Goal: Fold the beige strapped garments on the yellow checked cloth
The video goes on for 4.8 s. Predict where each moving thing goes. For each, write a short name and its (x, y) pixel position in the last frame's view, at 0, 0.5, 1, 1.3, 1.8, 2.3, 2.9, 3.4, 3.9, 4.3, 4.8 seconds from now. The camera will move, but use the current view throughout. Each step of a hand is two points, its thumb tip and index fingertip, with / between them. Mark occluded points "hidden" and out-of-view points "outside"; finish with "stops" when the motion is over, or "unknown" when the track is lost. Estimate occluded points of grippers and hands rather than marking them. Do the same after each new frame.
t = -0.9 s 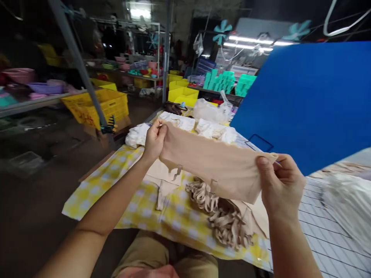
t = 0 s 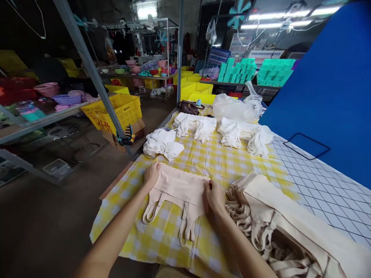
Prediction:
beige strapped garment: (301, 224) (301, 224) (301, 224) (301, 224) (287, 215) (288, 218) (283, 220) (287, 216) (287, 219) (289, 220) (276, 216)
left hand: (160, 165)/(161, 167) (162, 165)/(161, 166) (162, 165)/(159, 164) (198, 170)/(198, 163) (284, 221)/(283, 218) (282, 208)/(281, 212) (285, 200)/(277, 203) (258, 211)/(255, 202) (257, 226)/(257, 211) (260, 224)/(256, 211) (255, 179)/(252, 175)
right hand: (206, 183)/(206, 187) (208, 179)/(209, 180) (212, 183)/(211, 177) (256, 211)/(253, 198) (320, 254)/(324, 249) (345, 252)/(331, 250) (345, 244)/(334, 247) outside/(360, 277) outside outside outside

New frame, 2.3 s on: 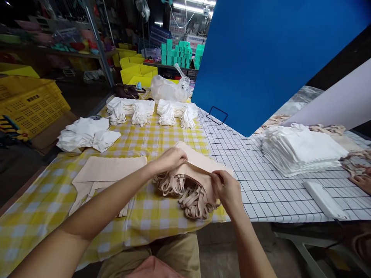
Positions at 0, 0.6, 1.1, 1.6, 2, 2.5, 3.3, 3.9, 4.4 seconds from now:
beige strapped garment: (200, 167) (198, 169) (198, 166) (198, 168) (197, 168) (197, 169) (199, 170) (186, 152) (114, 172)
left hand: (186, 161)/(187, 164) (188, 154)/(186, 159) (171, 168)/(173, 163) (170, 179)/(174, 169) (169, 178)/(171, 169) (174, 147)/(174, 144) (181, 143)/(180, 145) (132, 121)/(130, 125) (31, 161)/(42, 163)
right hand: (214, 174)/(211, 176) (214, 169)/(213, 174) (218, 185)/(219, 184) (224, 200)/(223, 198) (228, 203)/(225, 201) (234, 177)/(233, 180) (231, 170)/(229, 174) (239, 153)/(240, 152) (157, 163)/(161, 166)

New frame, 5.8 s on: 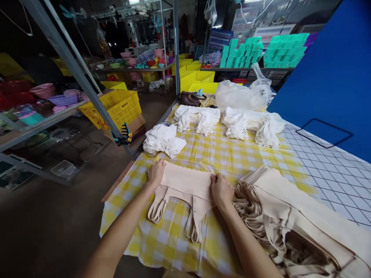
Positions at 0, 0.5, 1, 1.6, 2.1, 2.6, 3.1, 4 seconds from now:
beige strapped garment: (307, 216) (307, 216) (307, 216) (323, 223) (336, 227) (328, 227) (329, 228) (333, 227)
left hand: (165, 163)/(164, 164) (163, 163)/(161, 163) (248, 198)/(248, 196) (286, 212)/(289, 210) (302, 209)/(293, 213) (303, 202)/(294, 203) (305, 203)/(294, 200) (270, 210)/(271, 203)
right hand: (213, 175)/(214, 178) (215, 176)/(216, 176) (337, 253)/(332, 242) (351, 258)/(346, 251) (341, 249)/(350, 251) outside/(362, 257) outside/(354, 248) outside

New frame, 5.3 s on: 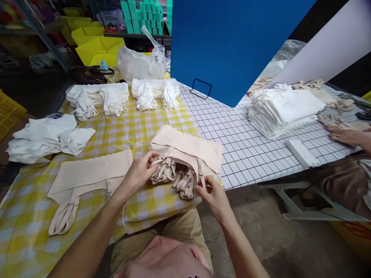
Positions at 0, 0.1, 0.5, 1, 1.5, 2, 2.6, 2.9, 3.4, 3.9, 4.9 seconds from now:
beige strapped garment: (185, 150) (186, 149) (188, 148) (189, 150) (189, 150) (183, 141) (56, 223) (89, 187) (105, 175) (105, 173) (88, 173)
left hand: (156, 164)/(160, 159) (158, 163)/(160, 159) (155, 136)/(154, 136) (163, 133)/(164, 129) (167, 130)/(167, 131) (124, 117)/(123, 123) outside (37, 185)/(48, 186) (65, 167)/(68, 170) (66, 164)/(70, 167) (161, 158)/(162, 151)
right hand: (197, 185)/(199, 186) (195, 185)/(197, 187) (222, 164)/(221, 168) (221, 149)/(223, 149) (216, 149)/(218, 154) unknown

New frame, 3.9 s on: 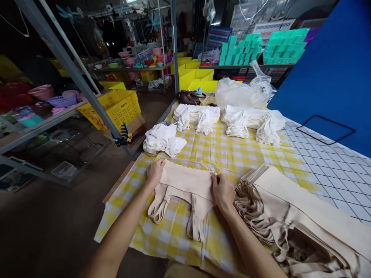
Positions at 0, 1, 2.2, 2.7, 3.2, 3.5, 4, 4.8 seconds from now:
beige strapped garment: (310, 215) (310, 215) (312, 216) (321, 222) (329, 220) (329, 222) (326, 223) (310, 219)
left hand: (165, 162)/(164, 164) (278, 213)/(277, 202) (297, 206)/(300, 206) (322, 205)/(293, 195) (299, 212)/(289, 205) (285, 220)/(275, 207) (283, 223)/(271, 208) (270, 174)/(269, 171)
right hand: (213, 176)/(214, 180) (368, 267)/(366, 258) outside/(358, 240) outside/(357, 240) outside outside outside outside

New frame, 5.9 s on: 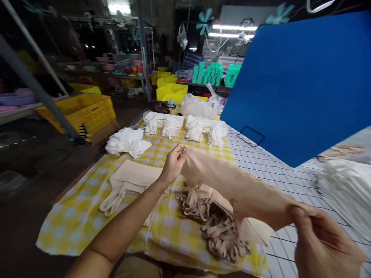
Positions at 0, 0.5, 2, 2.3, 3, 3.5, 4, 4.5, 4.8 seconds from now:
beige strapped garment: (238, 186) (116, 197) (140, 176) stops
beige strapped garment: (243, 222) (243, 222) (243, 222) (243, 222) (243, 222) (230, 190) (232, 190) (236, 194) (235, 194)
left hand: (189, 151)/(186, 156) (66, 168)/(72, 168) (133, 171)/(134, 163) (138, 179)/(141, 171) (214, 198)/(214, 188) (211, 192)/(213, 191) (211, 191)/(215, 192) (220, 184)/(216, 189) (220, 181)/(214, 185)
right hand: (288, 206)/(289, 206) (173, 199)/(173, 205) (162, 180)/(161, 173) (165, 198)/(160, 190) (248, 224)/(245, 214) (243, 217)/(235, 209) (245, 223)/(235, 213) (254, 214)/(246, 209) (255, 216)/(245, 212)

